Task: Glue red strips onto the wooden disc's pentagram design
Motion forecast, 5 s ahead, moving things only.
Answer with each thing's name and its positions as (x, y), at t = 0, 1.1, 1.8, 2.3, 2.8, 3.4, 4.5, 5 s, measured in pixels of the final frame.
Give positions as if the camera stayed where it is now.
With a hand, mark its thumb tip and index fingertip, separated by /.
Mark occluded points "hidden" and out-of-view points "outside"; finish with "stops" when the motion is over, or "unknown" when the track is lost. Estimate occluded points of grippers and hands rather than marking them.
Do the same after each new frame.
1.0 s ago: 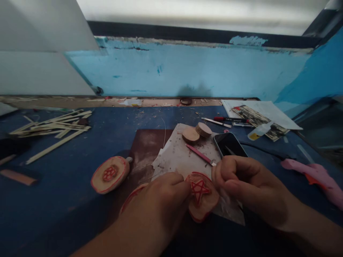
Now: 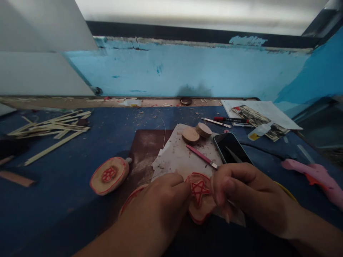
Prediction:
left hand: (190, 195)/(190, 211) (188, 195)/(194, 209) (189, 194)/(194, 208) (189, 179)/(196, 186) unknown
right hand: (219, 181)/(222, 207) (204, 200)/(197, 204) (203, 200)/(194, 200) (202, 198)/(197, 203) (202, 188)/(198, 195) (200, 189)/(200, 210) (205, 202)/(210, 217) (213, 196)/(212, 217)

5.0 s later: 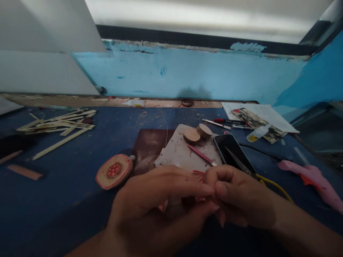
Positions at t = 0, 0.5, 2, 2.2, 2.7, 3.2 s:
left hand: (210, 201)/(216, 199) (208, 200)/(213, 205) (185, 191)/(187, 200) (186, 194)/(190, 204) (190, 193)/(193, 200) (177, 205)/(183, 218)
right hand: (213, 187)/(212, 208) (208, 193)/(213, 210) (200, 185)/(188, 182) (198, 187)/(190, 188) (204, 197)/(193, 190) (197, 192)/(193, 193)

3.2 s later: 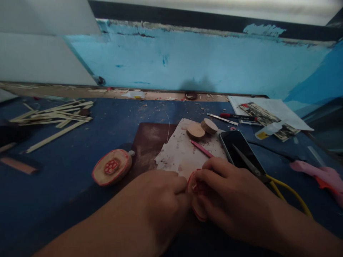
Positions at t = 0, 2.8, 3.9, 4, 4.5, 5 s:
right hand: (201, 194)/(197, 194) (203, 191)/(196, 192) (204, 188)/(199, 197) (206, 188)/(197, 193) (206, 186)/(195, 191) (206, 181)/(197, 188)

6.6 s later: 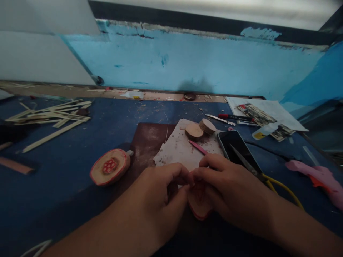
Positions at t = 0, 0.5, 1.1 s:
left hand: (194, 190)/(199, 191) (196, 191)/(198, 193) (190, 196)/(193, 197)

